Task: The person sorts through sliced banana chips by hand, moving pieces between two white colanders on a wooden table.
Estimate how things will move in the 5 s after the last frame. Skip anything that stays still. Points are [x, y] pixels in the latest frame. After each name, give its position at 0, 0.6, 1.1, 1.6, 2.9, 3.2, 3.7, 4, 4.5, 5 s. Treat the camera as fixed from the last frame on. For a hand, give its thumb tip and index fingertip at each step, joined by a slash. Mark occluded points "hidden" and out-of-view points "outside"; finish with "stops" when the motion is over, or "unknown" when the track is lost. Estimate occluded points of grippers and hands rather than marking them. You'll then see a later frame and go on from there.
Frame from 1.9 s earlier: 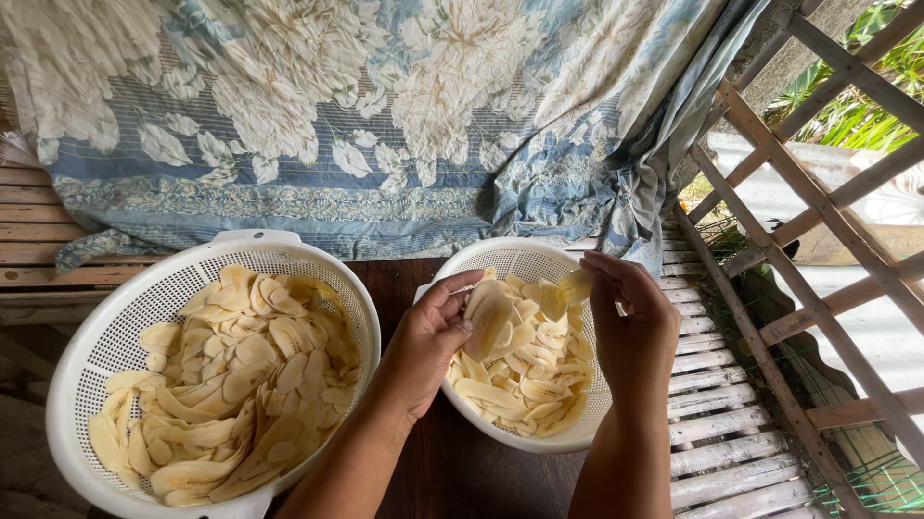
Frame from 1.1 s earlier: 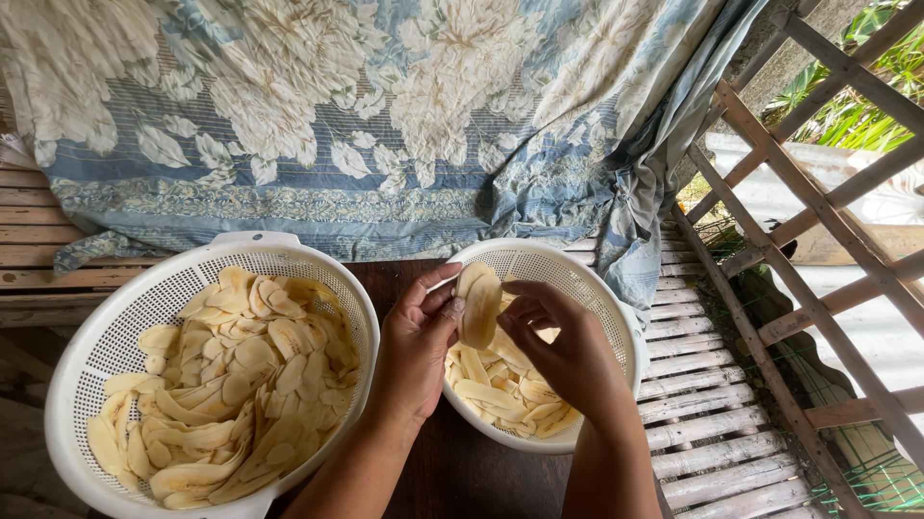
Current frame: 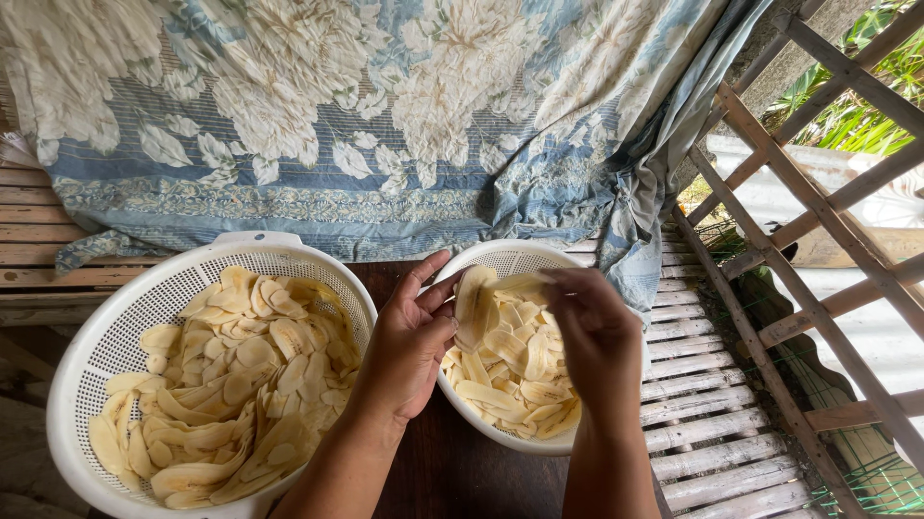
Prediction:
stack of banana slices: [472, 304] [469, 296] [491, 322] [470, 297] [508, 334] [504, 323] [500, 301] hidden hidden hidden
clump of banana slices: hidden hidden hidden hidden hidden hidden [235, 298] [235, 298] [236, 297] [364, 284]
left hand: [457, 317]/[448, 253] [448, 318]/[444, 250] [466, 332]/[470, 276] [455, 317]/[443, 262] [483, 361]/[483, 273] [480, 354]/[476, 257] [433, 321]/[432, 251] [220, 310]/[268, 279] [220, 306]/[231, 303] [325, 293]/[350, 282]
right hand: [550, 293]/[546, 280] [512, 319]/[505, 285] [585, 285]/[575, 265] [477, 340]/[469, 311] [580, 275]/[576, 257] [559, 289]/[510, 283] [535, 291]/[529, 275] [549, 281]/[544, 267] [538, 285]/[533, 266] [493, 309]/[482, 280]

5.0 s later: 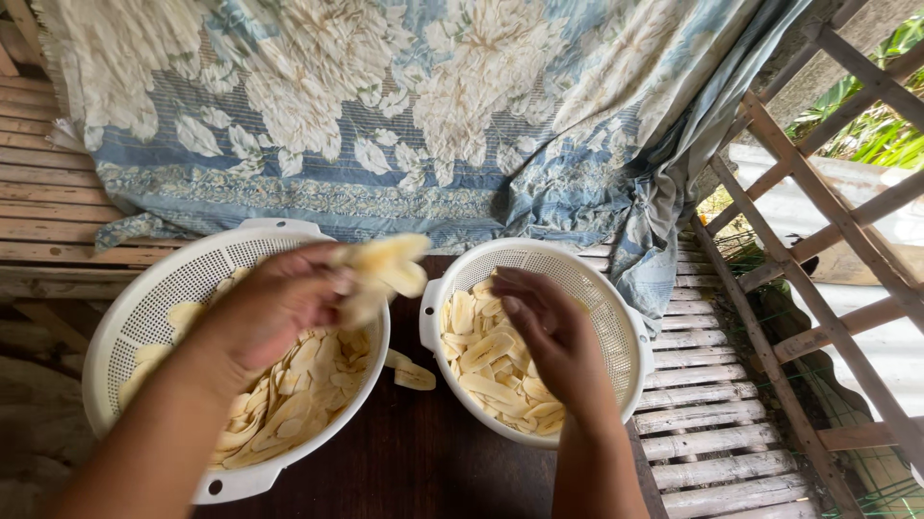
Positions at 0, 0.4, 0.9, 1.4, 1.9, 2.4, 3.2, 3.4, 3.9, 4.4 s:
clump of banana slices: [380, 271] [494, 292] [467, 289] [458, 300] [467, 309] [473, 310] [474, 331] [479, 328] [466, 319] [467, 317]
left hand: [343, 281]/[367, 272] [454, 296]/[474, 281] [440, 300]/[457, 283] [457, 317]/[477, 292] [464, 312]/[477, 294] [478, 322]/[482, 299] [478, 324]/[482, 304] [478, 325]/[483, 309] [469, 311]/[471, 301] [453, 301]/[461, 279]
right hand: [503, 306]/[495, 277] [533, 306]/[529, 277] [568, 292]/[561, 275] [479, 317]/[474, 287] [504, 295]/[499, 278] [526, 302]/[523, 276] [555, 289]/[564, 282] [505, 318]/[505, 294] [524, 298]/[520, 277] [544, 285]/[546, 260]

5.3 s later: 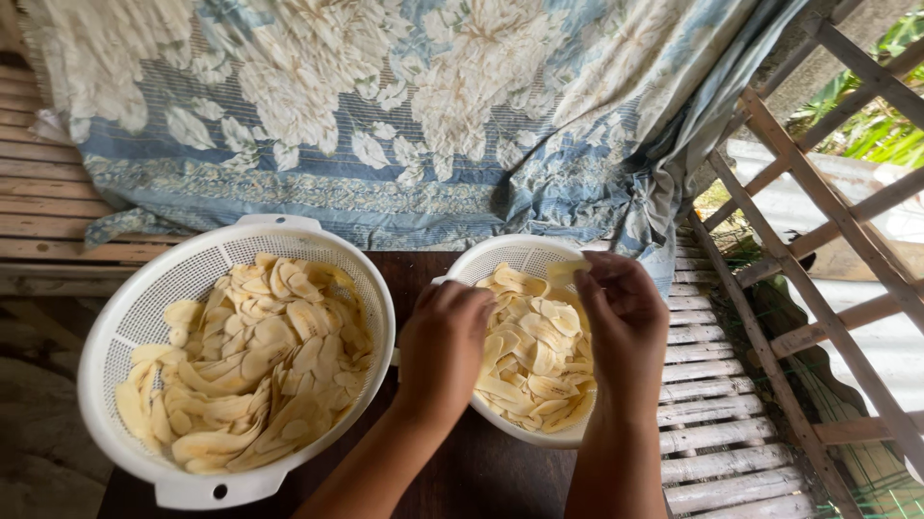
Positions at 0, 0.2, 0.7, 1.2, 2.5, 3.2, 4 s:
bunch of long banana slices: hidden hidden hidden [244, 410] [451, 316] [472, 299] [474, 318]
left hand: [486, 307]/[486, 289] [518, 339]/[519, 321] [300, 343]/[293, 352] [222, 431]/[252, 391] [448, 325]/[465, 303] [452, 286]/[471, 257] [474, 308]/[490, 295]
right hand: [584, 277]/[588, 266] [595, 276]/[598, 257] [599, 270]/[600, 253] [597, 272]/[595, 260] [508, 305]/[498, 266] [521, 329]/[496, 311] [509, 309]/[498, 281]

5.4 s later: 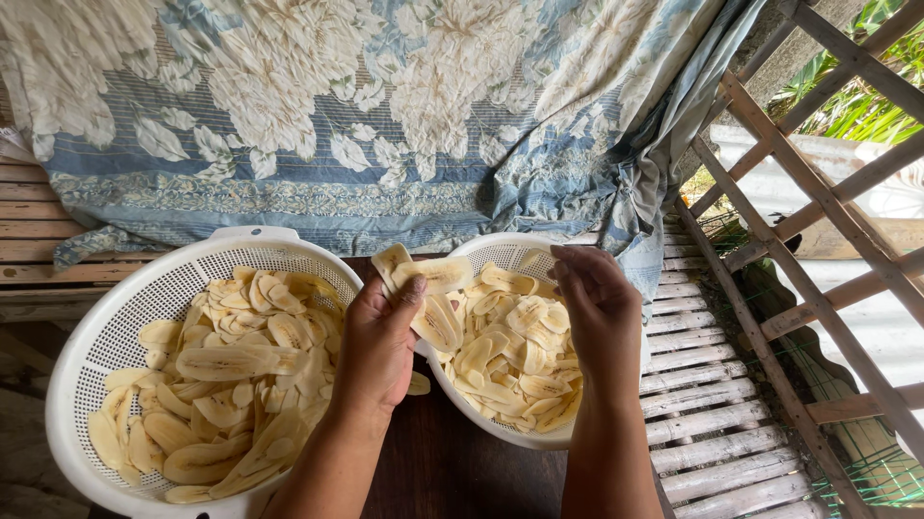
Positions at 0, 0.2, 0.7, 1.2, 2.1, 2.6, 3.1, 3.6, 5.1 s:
bunch of long banana slices: [423, 293] [448, 303] [445, 308] [464, 326] [467, 314] [451, 301] [460, 295] [477, 317] [491, 332]
single banana slice: hidden hidden hidden hidden hidden hidden [463, 295] [557, 257] hidden
left hand: [415, 285]/[425, 274] [447, 299]/[454, 289] [431, 316]/[451, 269] [454, 315]/[458, 277] [447, 311]/[458, 269] [428, 301]/[425, 257] [456, 326]/[422, 257] [465, 334]/[449, 271] [465, 362]/[482, 282]
right hand: [561, 268]/[556, 253] [538, 274]/[531, 257] [550, 271]/[541, 255] [468, 327]/[457, 294] [543, 271]/[537, 250] [468, 351]/[459, 319] [482, 325]/[475, 308] [609, 260]/[604, 246] [566, 266]/[563, 248]

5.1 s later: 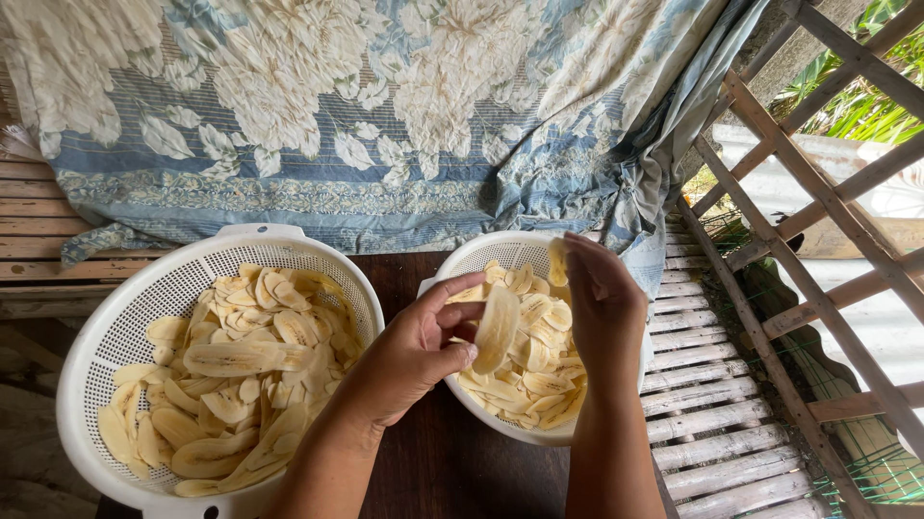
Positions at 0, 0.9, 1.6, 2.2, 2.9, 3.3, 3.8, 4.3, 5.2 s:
bunch of long banana slices: [495, 327] [517, 308] hidden hidden hidden hidden hidden hidden hidden
stack of long banana slices: [245, 358] [276, 352] [339, 319] [471, 342] [442, 283] [450, 285] [468, 303] [459, 298] [488, 291]
left hand: [470, 357]/[486, 278] [235, 366]/[281, 322] [337, 280]/[358, 269] [467, 328]/[488, 306] [439, 305]/[429, 255] [448, 302]/[417, 255] [459, 309]/[454, 262] [440, 296]/[453, 288] [446, 297]/[449, 280]
right hand: [571, 262]/[568, 244] [574, 259]/[570, 244] [481, 323]/[479, 282] [517, 297]/[510, 282] [469, 335]/[458, 305] [475, 322]/[467, 290] [517, 294]/[509, 276] [514, 287]/[507, 270] [522, 295]/[525, 255]

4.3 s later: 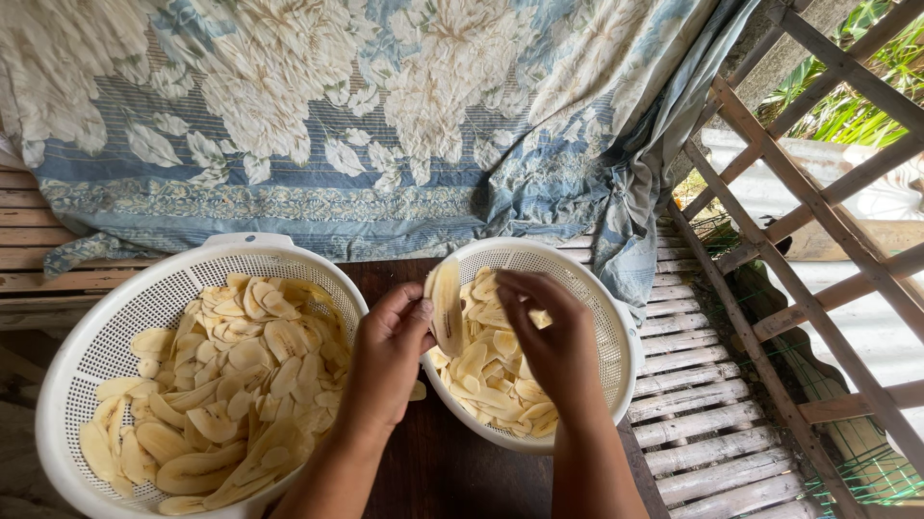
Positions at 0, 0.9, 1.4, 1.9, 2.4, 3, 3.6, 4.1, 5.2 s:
stack of long banana slices: [446, 307] [475, 300] [481, 310] [510, 301] hidden hidden hidden hidden hidden
small stack of banana slices: hidden hidden hidden [197, 462] [197, 462] [232, 451] [244, 431] [435, 349] [426, 321]
left hand: [429, 305]/[442, 296] [434, 305]/[437, 289] [467, 319]/[457, 305] [181, 413]/[220, 386] [280, 371]/[245, 382] [306, 421]/[273, 418] [276, 412]/[256, 415] [447, 324]/[455, 332] [425, 354]/[414, 281]
right hand: [502, 294]/[495, 278] [510, 303]/[512, 262] [499, 318]/[497, 288] [536, 278]/[538, 262] [474, 324]/[472, 299] [519, 304]/[521, 298] [526, 294]/[523, 272] [449, 344]/[447, 299] [432, 343]/[426, 300]

